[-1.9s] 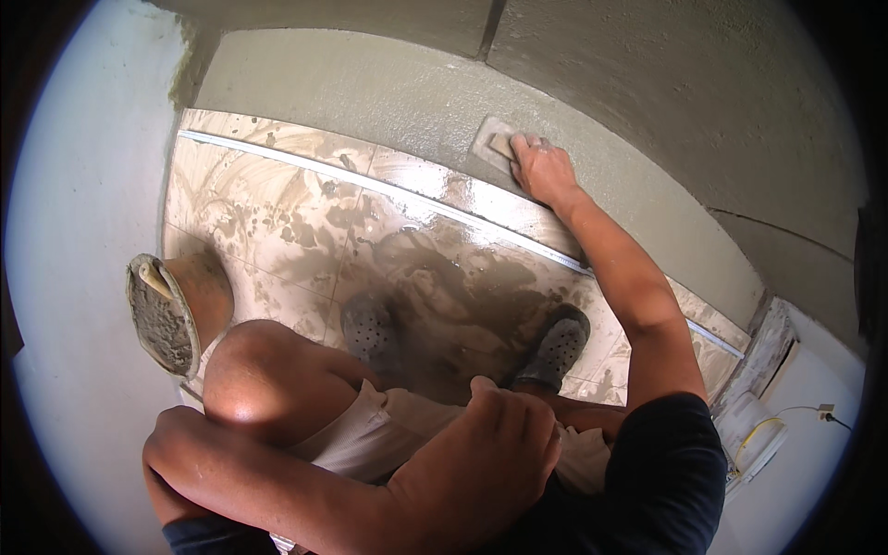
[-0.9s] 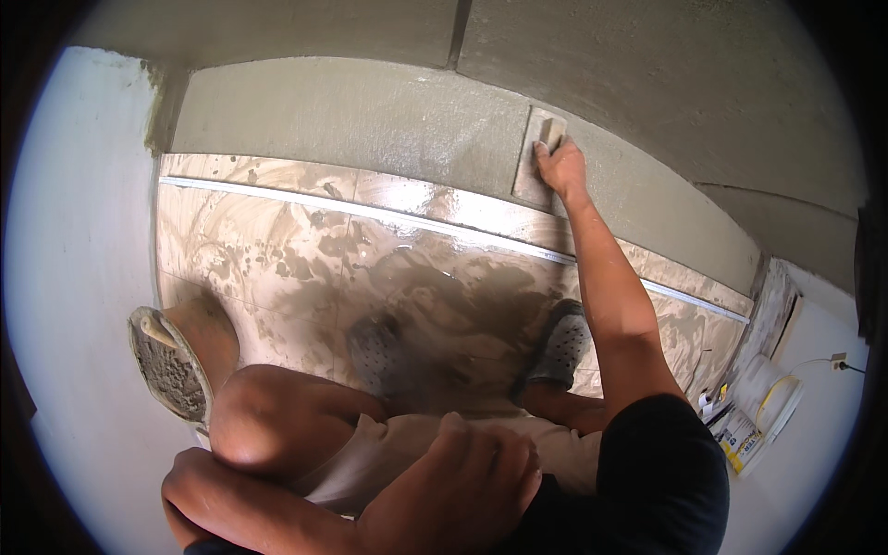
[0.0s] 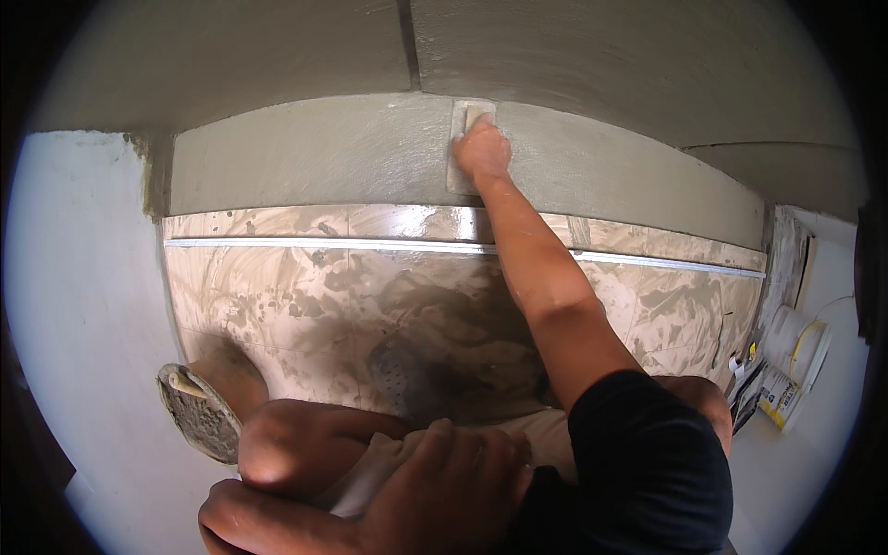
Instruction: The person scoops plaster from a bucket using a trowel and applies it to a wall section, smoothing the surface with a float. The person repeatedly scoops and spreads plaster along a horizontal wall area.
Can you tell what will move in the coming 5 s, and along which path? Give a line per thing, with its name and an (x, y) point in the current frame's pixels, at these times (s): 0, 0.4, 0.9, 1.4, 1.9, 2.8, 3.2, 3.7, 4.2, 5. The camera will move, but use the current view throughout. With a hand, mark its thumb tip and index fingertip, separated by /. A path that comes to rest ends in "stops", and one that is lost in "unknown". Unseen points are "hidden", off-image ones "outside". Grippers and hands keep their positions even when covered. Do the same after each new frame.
rectangular plastering float: (472, 146) (549, 154) (608, 166) (510, 149) (472, 144) (457, 144) (535, 151) (591, 163) (503, 156) (429, 152)
left hand: (340, 424)/(322, 435) (535, 457)/(535, 436) (548, 445)/(570, 401) (520, 455)/(537, 422) (294, 485)/(347, 483) (378, 422)/(401, 445) (534, 457)/(539, 439) (559, 444)/(576, 397) (527, 453)/(527, 439) (490, 461)/(483, 452)
right hand: (459, 139)/(482, 126) (544, 145)/(560, 139) (608, 156)/(621, 154) (503, 140)/(523, 139) (467, 134)/(487, 131) (448, 137)/(468, 126) (534, 141)/(543, 136) (586, 154)/(600, 154) (495, 153)/(515, 139) (415, 148)/(438, 131)

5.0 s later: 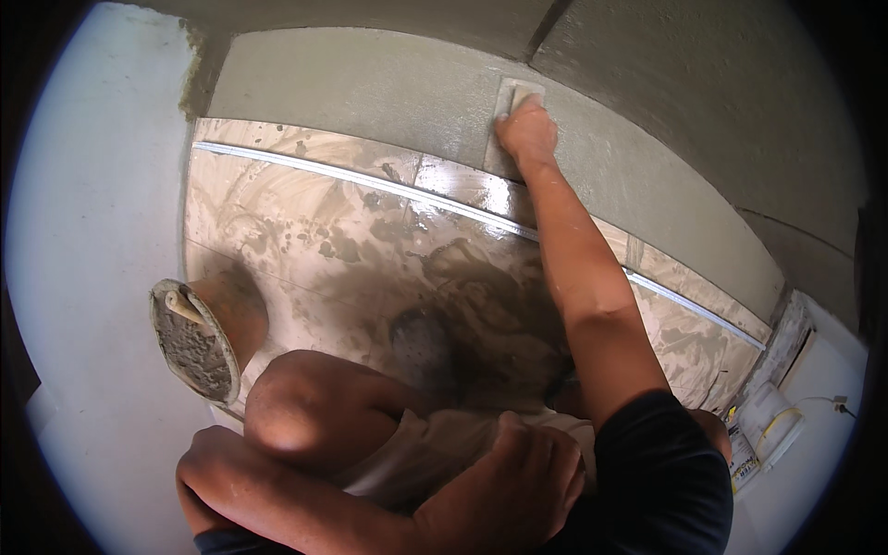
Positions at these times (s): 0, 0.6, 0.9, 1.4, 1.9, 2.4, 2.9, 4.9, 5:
rectangular plastering float: (513, 126) (609, 173) (651, 197) (635, 187) (532, 138) (463, 107) (564, 136) (590, 161) (595, 156)
left hand: (538, 462)/(533, 452) (536, 453)/(535, 444) (597, 456)/(598, 441) (581, 453)/(580, 440) (579, 411)/(554, 426) (548, 417)/(522, 416) (565, 422)/(557, 406) (531, 470)/(572, 428) (532, 472)/(575, 430)
right hand: (502, 118)/(528, 109) (605, 164)/(626, 161) (649, 188)/(665, 187) (636, 177)/(652, 176) (525, 127)/(552, 127) (446, 103)/(472, 93) (561, 130)/(581, 129) (593, 162)/(609, 157) (596, 160)/(611, 155)

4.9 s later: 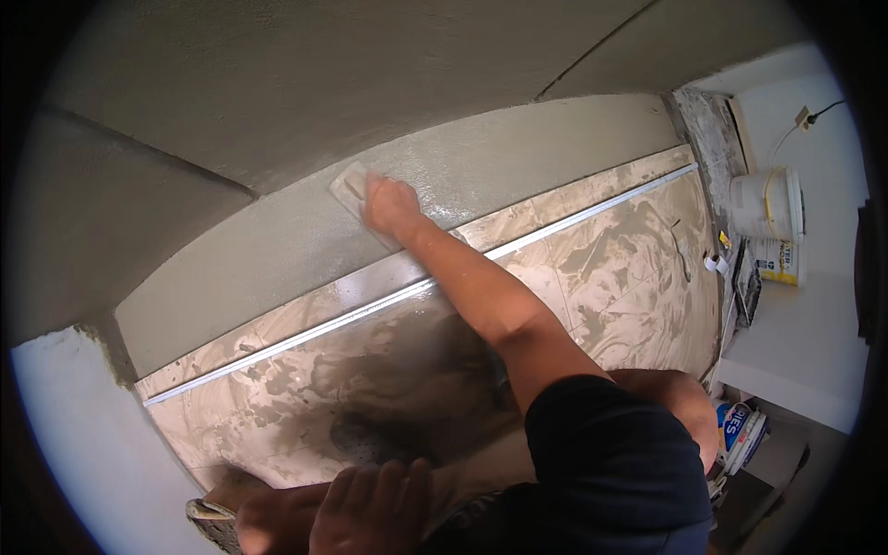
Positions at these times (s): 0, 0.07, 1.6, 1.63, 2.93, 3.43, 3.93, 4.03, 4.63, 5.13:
rectangular plastering float: (368, 204) (366, 197) (416, 180) (414, 180) (181, 264) (203, 251) (286, 202) (302, 196) (318, 200) (273, 208)
left hand: (408, 509)/(415, 462) (410, 510)/(417, 463) (446, 520)/(441, 505) (445, 522)/(440, 505) (319, 509)/(309, 481) (330, 504)/(322, 475) (392, 491)/(389, 463) (408, 488)/(402, 460) (431, 495)/(416, 467) (397, 490)/(371, 457)
right hand: (368, 203)/(381, 184) (368, 201)/(380, 181) (406, 175)/(425, 160) (402, 176)/(421, 161) (182, 266)/(174, 259) (204, 247)/(201, 245) (294, 197)/(285, 194) (313, 190)/(302, 187) (330, 199)/(309, 182) (276, 204)/(266, 204)

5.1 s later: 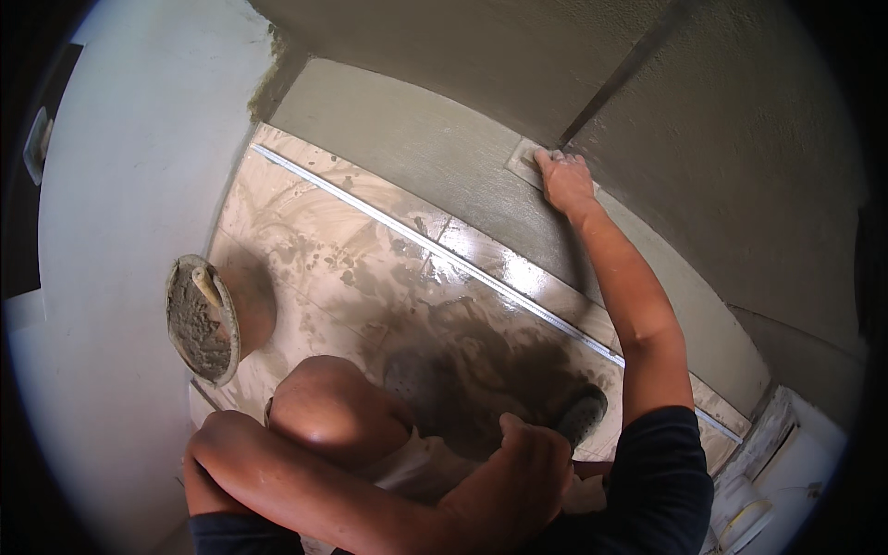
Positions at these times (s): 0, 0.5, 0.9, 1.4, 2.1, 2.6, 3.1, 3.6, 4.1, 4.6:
rectangular plastering float: (544, 171) (577, 197) (597, 230) (521, 227) (433, 271) (443, 173) (415, 168) (431, 134) (351, 161) (373, 118)
left hand: (532, 485)/(539, 448) (548, 498)/(553, 463) (552, 507)/(557, 473) (542, 522)/(545, 489) (513, 546)/(519, 513) (481, 544)/(490, 506) (499, 497)/(496, 464) (484, 464)/(485, 436) (427, 446)/(418, 384) (366, 482)/(360, 414)
right hand: (551, 172)/(542, 161) (598, 206)/(593, 193) (600, 238)/(606, 222) (535, 230)/(531, 220) (448, 283)/(453, 253) (439, 178)/(452, 156) (420, 170)/(424, 157) (422, 133)/(432, 116) (352, 170)/(361, 149) (369, 112)/(370, 114)

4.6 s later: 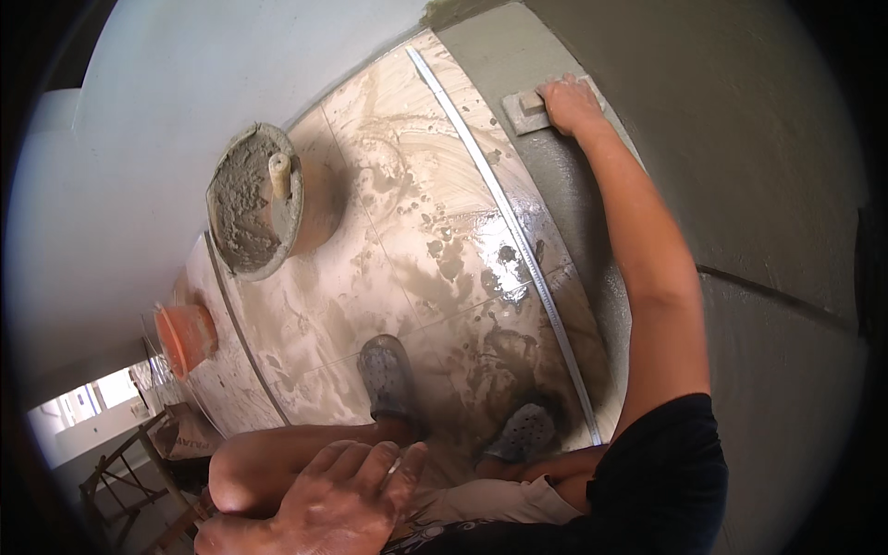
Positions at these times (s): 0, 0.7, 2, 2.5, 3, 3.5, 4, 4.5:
rectangular plastering float: (549, 105) (593, 206) (660, 407) (664, 475) (665, 460) (661, 416) (667, 425) (663, 447)
left hand: (384, 505)/(413, 446) (349, 503)/(325, 426) (329, 395)/(347, 334) (321, 288)/(346, 235) (301, 319)/(326, 256) (318, 413)/(326, 330) (291, 357)/(308, 301) (293, 340)/(326, 303)
right hand: (551, 98)/(548, 98) (594, 206)/(592, 205) (666, 410)/(679, 410) (669, 475)/(668, 481) (670, 460)/(669, 467) (667, 416)/(670, 423) (671, 427)/(673, 433) (668, 447)/(668, 454)

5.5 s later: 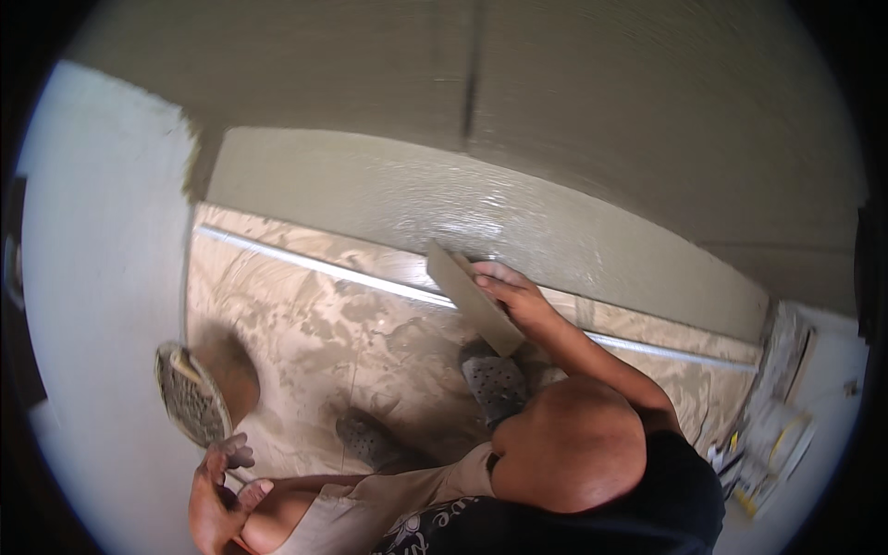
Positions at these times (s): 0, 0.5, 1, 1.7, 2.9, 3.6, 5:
rectangular plastering float: (472, 297) (433, 284) (312, 320) (304, 328) (289, 342) stops
trowel with wooden handle: (187, 372) (187, 372) (187, 372) (187, 372) (187, 372) (187, 372) (194, 400)
left hand: (272, 491)/(237, 443) (260, 545)/(266, 518) (258, 531)/(254, 499) (253, 537)/(254, 504) (256, 506)/(269, 485) (188, 445)/(200, 444) (172, 413)/(183, 410)
right hand: (478, 280)/(470, 271) (417, 293)/(402, 266) (297, 333)/(284, 301) (297, 346)/(285, 323) (291, 357)/(291, 346) (178, 376)/(178, 356) (229, 407)/(220, 395)

